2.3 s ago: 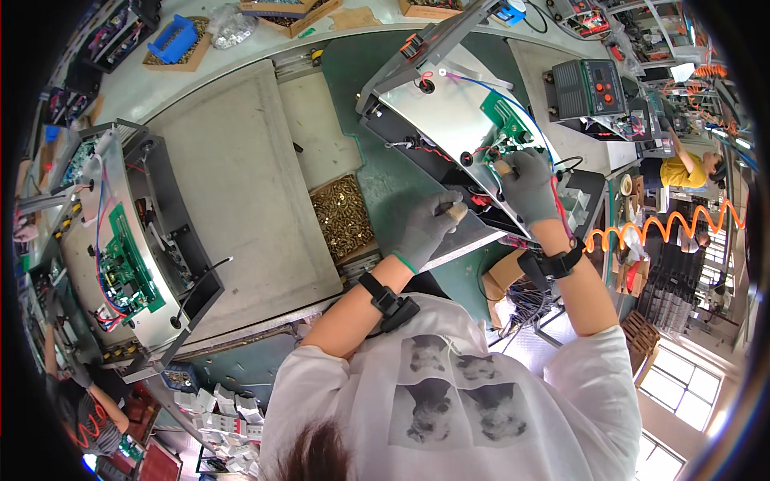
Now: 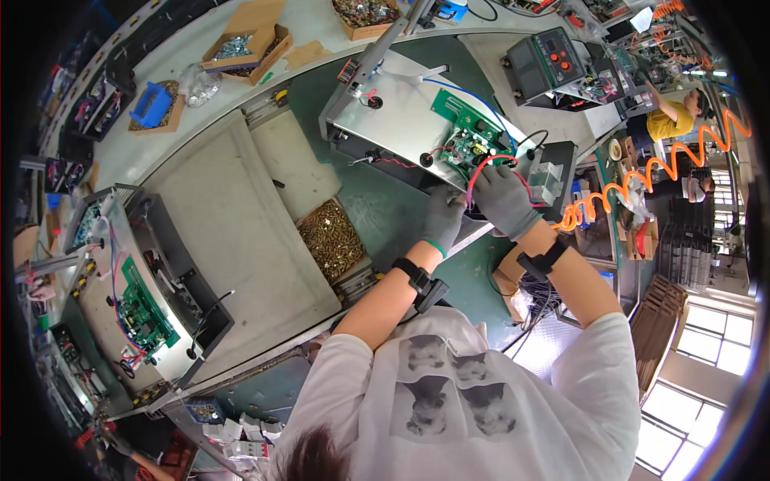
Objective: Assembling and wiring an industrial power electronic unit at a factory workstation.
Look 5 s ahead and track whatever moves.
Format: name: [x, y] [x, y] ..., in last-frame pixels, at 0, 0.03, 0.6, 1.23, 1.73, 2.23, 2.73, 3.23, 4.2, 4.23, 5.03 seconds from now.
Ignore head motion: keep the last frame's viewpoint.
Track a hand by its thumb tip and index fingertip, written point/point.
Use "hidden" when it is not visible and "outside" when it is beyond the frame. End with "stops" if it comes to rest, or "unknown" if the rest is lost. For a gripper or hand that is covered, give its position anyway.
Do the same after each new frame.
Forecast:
red wire with ring terminal: [485, 162] [487, 164] [481, 163] [493, 160] [447, 171] [441, 169] [433, 112] [433, 112] [433, 112] [433, 112] [517, 145]
blue wire with ring terminal: [484, 101] [484, 101] [484, 101] [484, 101] [484, 101] [484, 101] [484, 101] [484, 101] [484, 101] [484, 101] [504, 157]
left hand: [470, 205]/[461, 192] [473, 206]/[463, 193] [459, 194]/[455, 191] [452, 170]/[452, 145] [441, 172]/[438, 159] [442, 169]/[443, 158] [445, 173]/[441, 161] [454, 180]/[451, 174] [444, 185]/[446, 173] [444, 184]/[447, 173] [447, 181]/[448, 157]
right hand: [482, 194]/[479, 185] [483, 193]/[480, 183] [512, 193]/[503, 177] [469, 192]/[444, 180] [469, 145]/[461, 138] [492, 160]/[476, 145] [464, 169]/[452, 153] [471, 154]/[468, 153] [466, 160]/[466, 155] [464, 160]/[466, 155] [498, 111]/[495, 97]

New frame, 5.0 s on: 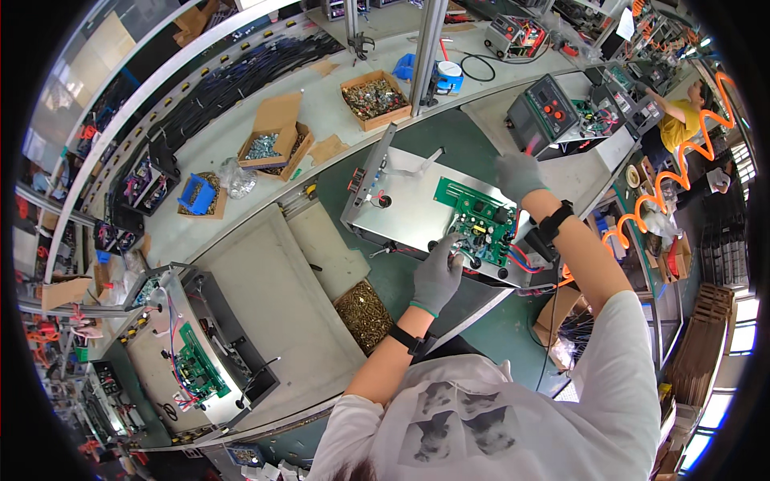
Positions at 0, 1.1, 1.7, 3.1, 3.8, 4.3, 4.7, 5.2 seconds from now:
red wire with ring terminal: [519, 214] [475, 204] stops
blue wire with ring terminal: [515, 222] hidden [502, 206] [502, 206] [502, 206] [502, 206] [502, 206] [496, 195]
left hand: [458, 258]/[457, 236] [458, 209]/[453, 190] [453, 266]/[441, 261] [432, 227]/[421, 227] [438, 232]/[428, 231] [432, 230]/[417, 226] [427, 237]/[413, 234] [452, 248]/[447, 221]
right hand: [502, 181]/[498, 167] [461, 214]/[453, 202] [474, 277]/[466, 247] [538, 241]/[540, 233] [536, 243]/[540, 235] [536, 244]/[541, 236] [533, 246]/[538, 236] [495, 232]/[499, 197]

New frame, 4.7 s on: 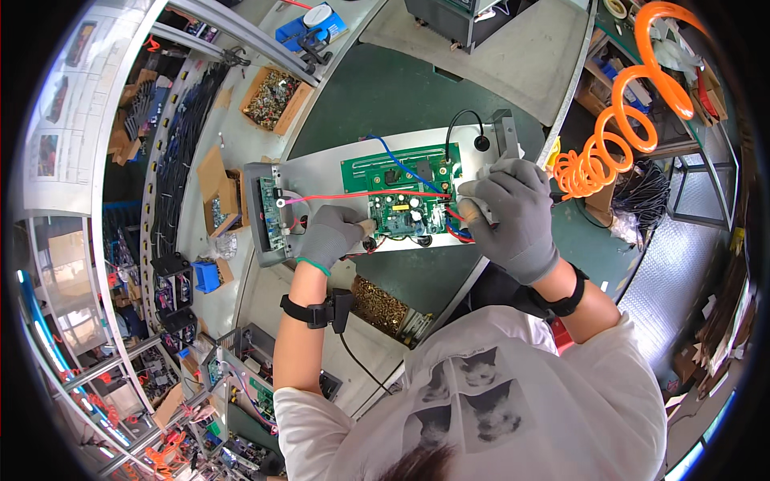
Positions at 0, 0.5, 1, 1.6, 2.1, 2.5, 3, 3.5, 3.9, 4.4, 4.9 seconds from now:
red wire with ring terminal: [371, 194] [371, 194] [395, 247] [486, 204] [484, 209] [481, 210] [467, 220] [467, 225] [472, 218] [470, 222] [477, 230]
blue wire with ring terminal: [407, 167] [394, 162] [397, 230] [482, 199] [480, 205] [478, 206] [466, 217] [468, 216] [470, 216] [464, 219] [481, 214]
left hand: [371, 227]/[361, 226] [385, 241]/[361, 220] [430, 291]/[427, 278] [485, 216]/[486, 196] [491, 201]/[499, 190] [493, 212]/[491, 201] [482, 216]/[483, 205] [461, 215]/[477, 215] [483, 212]/[487, 206] [486, 215]/[487, 209] [446, 263]/[449, 259]
right hand: [471, 206]/[473, 191] [419, 205]/[407, 155] [378, 133]/[369, 155] [494, 190]/[490, 183] [499, 202]/[495, 192] [507, 199]/[498, 190] [495, 210]/[489, 185] [491, 210]/[487, 202] [494, 194]/[501, 188] [496, 216]/[492, 195] [504, 279]/[483, 267]

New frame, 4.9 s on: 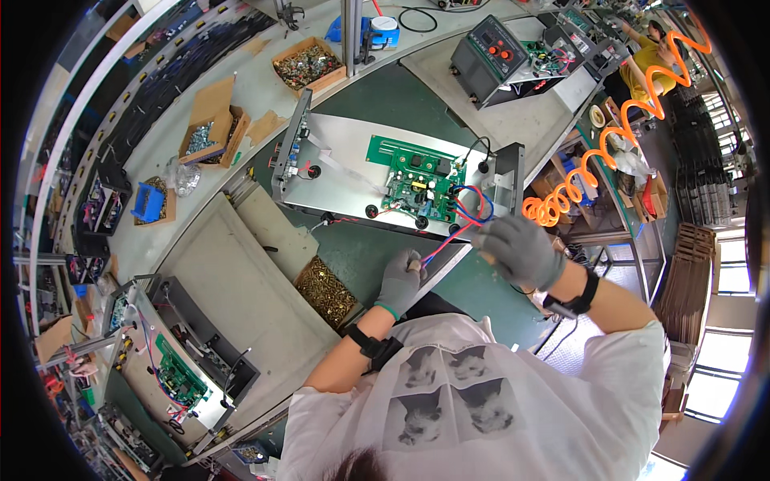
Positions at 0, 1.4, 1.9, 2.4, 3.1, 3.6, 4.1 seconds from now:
red wire with ring terminal: [457, 233] [482, 202] [481, 204] [480, 205] [464, 129] stops
blue wire with ring terminal: [468, 219] [488, 194] [488, 196] [487, 200] [452, 109] stops
left hand: [416, 261]/[418, 258] [471, 227]/[464, 229] [466, 235]/[463, 225] [450, 236]/[452, 230] [368, 250]/[362, 237] [368, 224]/[364, 219] [365, 208]/[360, 210]
right hand: [493, 260]/[481, 245] [478, 231]/[478, 226] [476, 236]/[476, 232] [471, 241]/[469, 231] [453, 240]/[464, 229] [453, 230]/[468, 230] [478, 254]/[485, 250]

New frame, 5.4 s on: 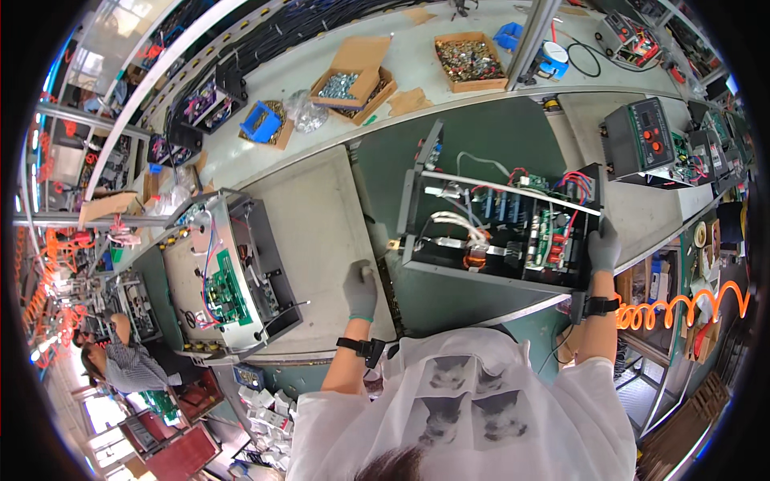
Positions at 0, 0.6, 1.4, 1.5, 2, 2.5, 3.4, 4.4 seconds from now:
metal power unit chassis with green circuit board: [499, 222] [537, 213] [530, 215] stops
red pneumatic screwdriver with orange coiled hose: hidden hidden [560, 306] [559, 310] [656, 343] [669, 321] [666, 318] [661, 305]
red wire with ring terminal: [577, 186] [577, 186] [577, 186] [577, 186] [577, 186] [577, 186] [577, 186] [600, 211]
small brass screw: hidden hidden hidden hidden hidden hidden [577, 276] [612, 273]
left hand: [366, 269]/[368, 263] [404, 291]/[401, 275] [366, 275]/[367, 266] [356, 269]/[356, 264] [437, 237]/[446, 250] [568, 276]/[571, 277] [575, 269]/[574, 276] [562, 221]/[550, 218]
right hand: [596, 232]/[600, 216] [619, 228]/[626, 211] [544, 312]/[564, 309] [547, 307]/[558, 306] [659, 342]/[665, 326] [667, 321]/[676, 304] [662, 317]/[670, 303] [659, 300]/[666, 291]

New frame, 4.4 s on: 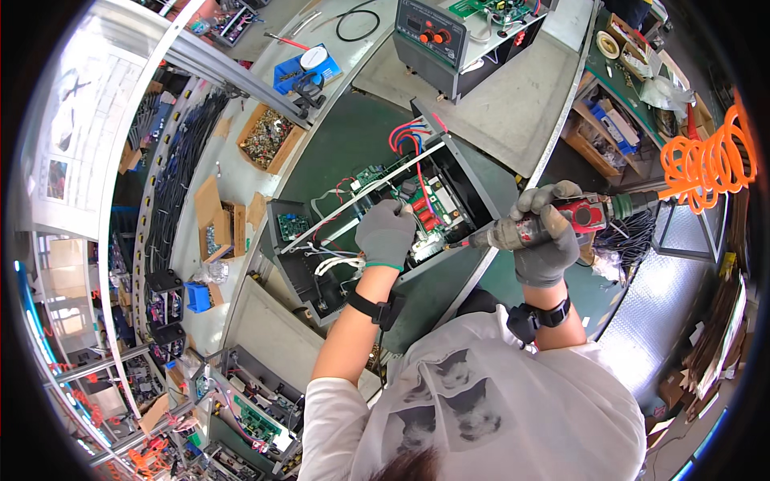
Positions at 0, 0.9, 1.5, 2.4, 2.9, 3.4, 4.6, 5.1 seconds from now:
red pneumatic screwdriver with orange coiled hose: [553, 222] [546, 220] [549, 224] [566, 239] [572, 246] [575, 250] [513, 224] [505, 226]
blue wire with ring terminal: [405, 133] [405, 133] [405, 133] [405, 133] [405, 133] [402, 139] [397, 187] [415, 167]
small brass screw: [446, 247] [451, 245] [455, 249] [480, 256] [489, 260] [498, 264] [489, 301] [486, 301]
left hand: [408, 207]/[399, 213] [403, 213]/[407, 200] [403, 216]/[393, 216] [418, 192]/[402, 198] [414, 186]/[413, 179] [413, 191]/[413, 185] [399, 188]/[400, 201] [417, 174]/[413, 188]
right hand: [550, 214]/[561, 188] [543, 207]/[554, 184] [543, 210]/[554, 188] [558, 228]/[570, 206] [562, 235]/[576, 215] [568, 241]/[582, 221] [497, 219]/[498, 203] [486, 224]/[490, 210]

